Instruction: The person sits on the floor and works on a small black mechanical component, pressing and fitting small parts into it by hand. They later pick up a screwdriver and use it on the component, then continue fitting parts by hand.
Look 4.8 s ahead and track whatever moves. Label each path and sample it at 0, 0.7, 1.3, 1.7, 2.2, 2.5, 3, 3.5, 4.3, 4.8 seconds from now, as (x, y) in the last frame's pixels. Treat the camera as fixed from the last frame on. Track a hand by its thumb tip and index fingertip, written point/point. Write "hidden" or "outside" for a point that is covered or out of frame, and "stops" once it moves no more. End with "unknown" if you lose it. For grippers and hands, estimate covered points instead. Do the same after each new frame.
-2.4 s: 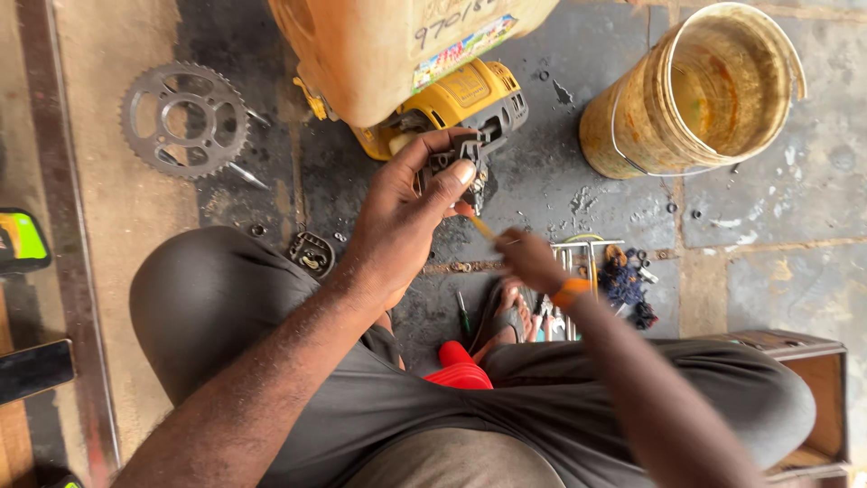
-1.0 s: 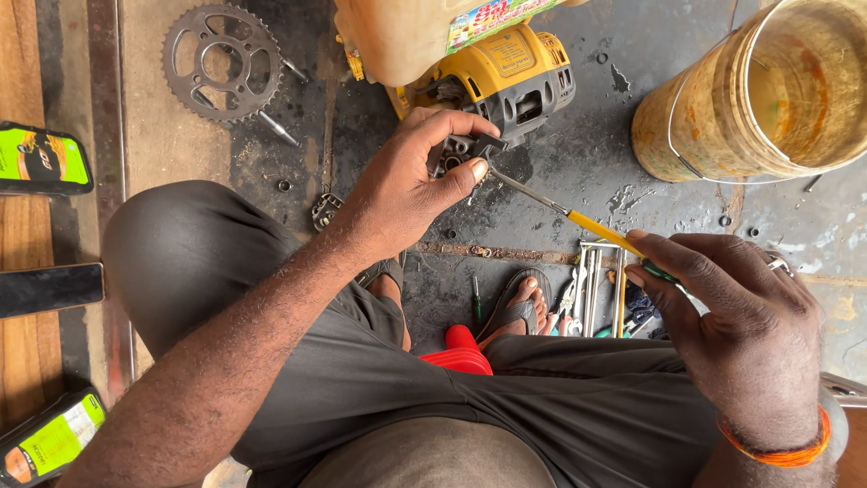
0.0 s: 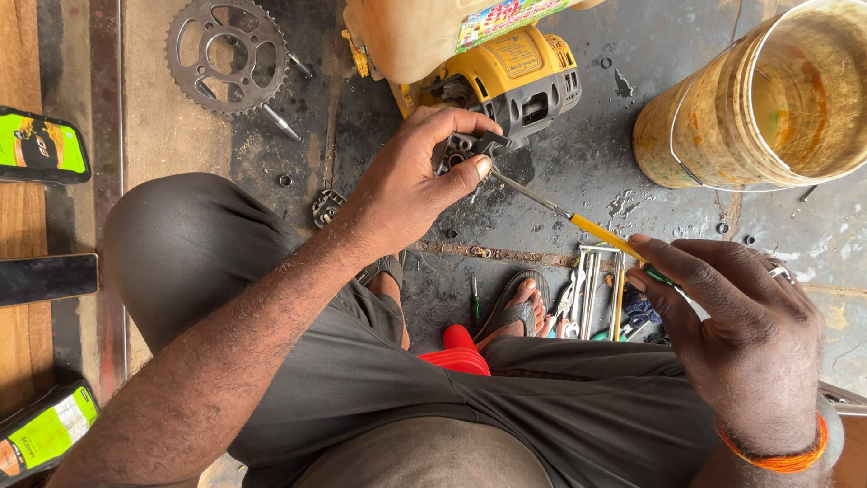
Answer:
small black mechanical component: (467, 150) (467, 159) (468, 167) (468, 173) (465, 167) (463, 169) (461, 163) (462, 165) (460, 168) (455, 161)
yellow and green screwdriver: (589, 226) (581, 242) (574, 252) (571, 254) (563, 257) (558, 258) (555, 256) (556, 254) (553, 255) (548, 252)
left hand: (485, 170)/(492, 131) (483, 176)/(491, 136) (482, 188)/(491, 146) (481, 191)/(491, 153) (480, 186)/(487, 150) (478, 190)/(488, 152) (475, 184)/(484, 149) (474, 183)/(481, 147) (473, 187)/(483, 151) (470, 179)/(477, 143)
right hand: (643, 291)/(643, 241) (626, 298)/(626, 262) (622, 295)/(609, 271) (620, 285)/(605, 272) (607, 302)/(595, 288) (612, 287)/(596, 281) (596, 299)/(586, 289) (600, 303)/(596, 284) (592, 293)/(587, 284) (590, 289)/(578, 286)

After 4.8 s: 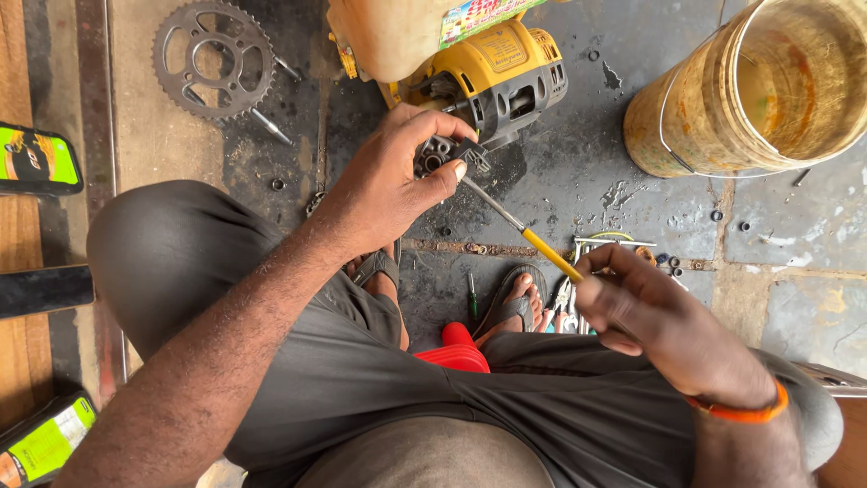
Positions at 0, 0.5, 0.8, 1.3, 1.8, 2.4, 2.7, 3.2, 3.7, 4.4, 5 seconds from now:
small black mechanical component: (443, 156) (436, 165) (431, 160) (433, 164) (432, 166) (430, 169) (430, 171) (458, 170) (473, 182) (457, 203) (498, 218)
yellow and green screwdriver: (540, 244) (532, 253) (534, 243) (531, 245) (526, 248) (525, 248) (521, 262) (576, 221) (438, 275) (433, 302) (433, 302)
left hand: (459, 174)/(464, 138) (452, 185)/(457, 149) (445, 177)/(450, 145) (447, 185)/(450, 153) (446, 185)/(450, 151) (444, 186)/(447, 154) (445, 185)/(450, 156) (454, 180)/(478, 149) (461, 171)/(482, 159) (444, 141)/(469, 178) (489, 164)/(499, 192)
right hand: (582, 278)/(572, 277) (578, 287)/(564, 281) (574, 298)/(574, 261) (568, 304)/(571, 269) (560, 304)/(563, 278) (562, 299)/(563, 262) (563, 293)/(537, 281) (615, 258)/(591, 262) (439, 288)/(449, 278) (495, 156)/(496, 133) (489, 252)/(510, 191)

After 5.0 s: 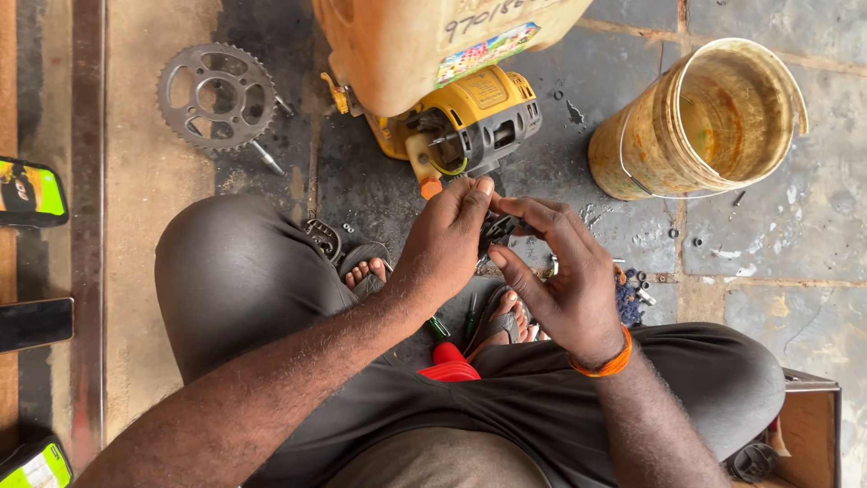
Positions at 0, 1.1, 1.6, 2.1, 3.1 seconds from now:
small black mechanical component: (496, 230) (507, 233) (509, 234) (505, 222) (512, 224)
left hand: (485, 183)/(492, 209) (503, 186)/(499, 220) (500, 187)/(498, 217) (493, 183)/(510, 204) (504, 184)/(516, 210)
right hand: (491, 260)/(508, 204) (506, 254)/(513, 209) (505, 254)/(514, 213) (513, 257)/(546, 194) (540, 243)/(554, 184)

